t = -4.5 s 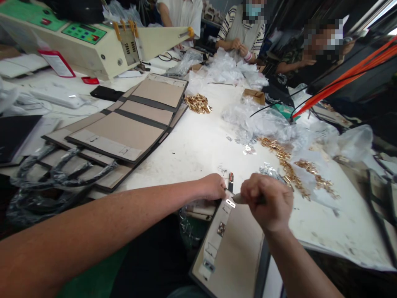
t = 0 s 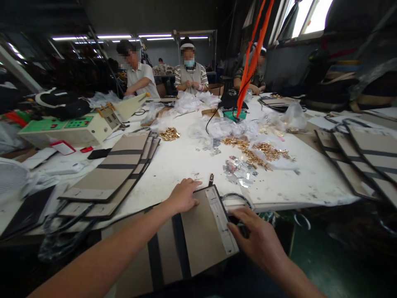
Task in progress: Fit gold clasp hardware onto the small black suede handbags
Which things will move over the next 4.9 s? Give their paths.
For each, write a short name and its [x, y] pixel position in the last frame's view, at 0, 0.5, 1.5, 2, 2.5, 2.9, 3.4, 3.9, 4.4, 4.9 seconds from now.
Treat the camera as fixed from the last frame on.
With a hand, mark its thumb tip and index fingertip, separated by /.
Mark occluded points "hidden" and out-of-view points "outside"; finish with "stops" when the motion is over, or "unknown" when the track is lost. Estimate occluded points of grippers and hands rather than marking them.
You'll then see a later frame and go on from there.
black handbag panel with beige lining: [164, 248] [166, 239] [162, 227] [163, 234] [162, 240] [164, 240] stops
left hand: [197, 203]/[203, 186] [209, 213]/[204, 195] [207, 211]/[204, 193] [209, 213]/[203, 193] [211, 215]/[203, 193] [211, 216]/[203, 194] [211, 215]/[203, 194] [211, 216]/[203, 194] [211, 214]/[203, 193] [205, 196]/[204, 195]
right hand: [230, 224]/[226, 216] [213, 201]/[211, 191] [212, 198]/[209, 188] [236, 181]/[237, 183] [210, 188]/[212, 188] [211, 188]/[209, 190] [212, 187]/[212, 187] [207, 192]/[205, 193] [208, 193]/[207, 194] [211, 191]/[209, 192]

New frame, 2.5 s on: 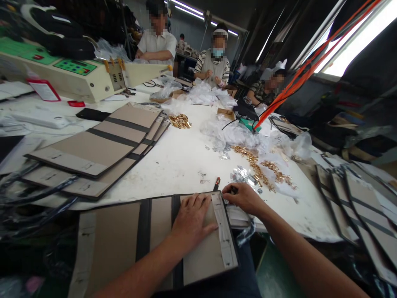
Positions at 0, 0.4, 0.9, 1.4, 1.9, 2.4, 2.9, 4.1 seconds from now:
left hand: [217, 225]/[212, 198] [218, 226]/[213, 199] [218, 225]/[213, 199] [218, 226]/[212, 199] [218, 224]/[215, 199] [214, 202]/[214, 201] stops
right hand: [225, 196]/[225, 197] [224, 195]/[221, 197] [226, 195]/[225, 195] [218, 199]/[215, 199] [217, 200]/[216, 200] [223, 198]/[219, 199] [223, 199]/[220, 201] [224, 204]/[219, 203]

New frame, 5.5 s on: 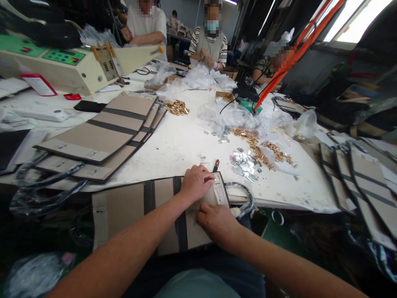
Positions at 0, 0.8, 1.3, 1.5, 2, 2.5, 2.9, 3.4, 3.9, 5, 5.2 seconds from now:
black handbag panel with beige lining: [164, 217] [164, 214] [166, 217] [167, 216] [167, 217] [163, 201] [163, 193] [166, 213] [166, 217] stops
small silver backing plate: hidden hidden hidden hidden hidden hidden hidden hidden [238, 153] [219, 200] hidden
left hand: [213, 181]/[214, 180] [212, 180]/[214, 179] [215, 181]/[216, 181] [217, 189]/[218, 184] [218, 193]/[218, 182] [213, 192]/[216, 181] [212, 193]/[216, 181] [216, 194]/[217, 182] [217, 196]/[217, 183] [222, 202]/[217, 182] [220, 203]/[217, 183]
right hand: [204, 220]/[203, 222] [222, 206]/[215, 202] [221, 203]/[216, 198] [223, 202]/[216, 196] [223, 203]/[218, 194] [250, 182]/[248, 181] [237, 158]/[234, 152] [237, 156]/[234, 154] [240, 156]/[238, 157] [222, 197]/[221, 199] [232, 168]/[233, 176]

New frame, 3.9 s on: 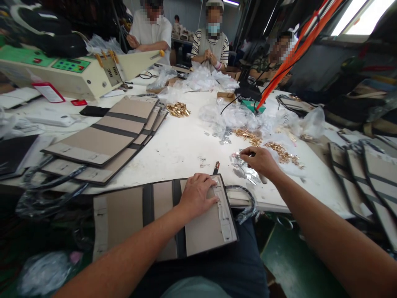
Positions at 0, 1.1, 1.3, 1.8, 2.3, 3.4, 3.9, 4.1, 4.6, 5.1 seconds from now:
wooden-handled hand tool: hidden hidden hidden [227, 171] [225, 171] [200, 172] [209, 168] [208, 173] [214, 172] [227, 197]
small silver backing plate: [239, 155] [219, 203] hidden hidden hidden hidden hidden hidden hidden hidden
left hand: [217, 199]/[217, 186] [221, 206]/[217, 185] [220, 207]/[217, 185] [220, 206]/[216, 185] [220, 206]/[215, 186] [220, 206]/[211, 177] stops
right hand: [241, 158]/[239, 159] [222, 201]/[221, 202] [230, 171]/[232, 179] [243, 150]/[241, 163] [244, 150]/[241, 163] [191, 160]/[202, 176] [209, 153]/[213, 171] [211, 156]/[215, 172] [221, 154]/[223, 170] [219, 199]/[217, 200]

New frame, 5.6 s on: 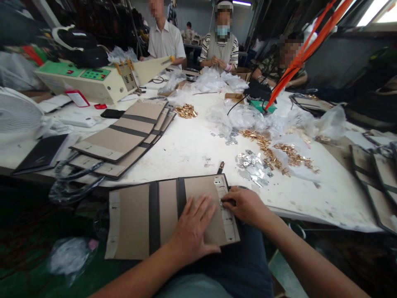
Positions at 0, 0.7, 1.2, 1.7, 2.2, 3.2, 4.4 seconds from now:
wooden-handled hand tool: [231, 201] [230, 200] [230, 200] [255, 183] [236, 193] [219, 195] hidden
left hand: [217, 242]/[217, 202] [214, 248]/[222, 213] [220, 250]/[228, 208] [219, 249]/[227, 208] [221, 248]/[226, 207] [217, 251]/[224, 208] unknown
right hand: [226, 203]/[221, 202] [227, 200]/[225, 202] [227, 200]/[224, 202] [238, 182]/[237, 187] [259, 174]/[255, 186] [217, 180]/[221, 200] unknown

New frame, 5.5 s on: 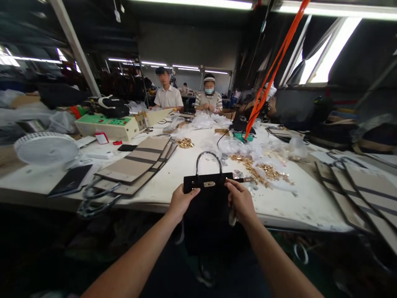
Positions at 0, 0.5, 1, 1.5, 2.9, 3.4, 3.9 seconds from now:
black handbag panel with beige lining: [210, 215] [209, 206] [206, 198] [205, 197] [204, 194] [217, 189] [245, 199]
wooden-handled hand tool: [233, 214] [220, 178] [204, 170] [202, 171] hidden hidden hidden
left hand: [200, 188]/[195, 185] [194, 182]/[191, 176] [197, 177]/[195, 177] [198, 178]/[195, 176] [190, 168]/[194, 172] [210, 178]/[206, 154] [165, 150]/[188, 133]
right hand: [227, 181]/[225, 180] [218, 159]/[217, 160] [200, 152]/[200, 155] [196, 156]/[196, 159] [196, 182]/[197, 179] [213, 188]/[214, 164] [268, 134]/[262, 122]

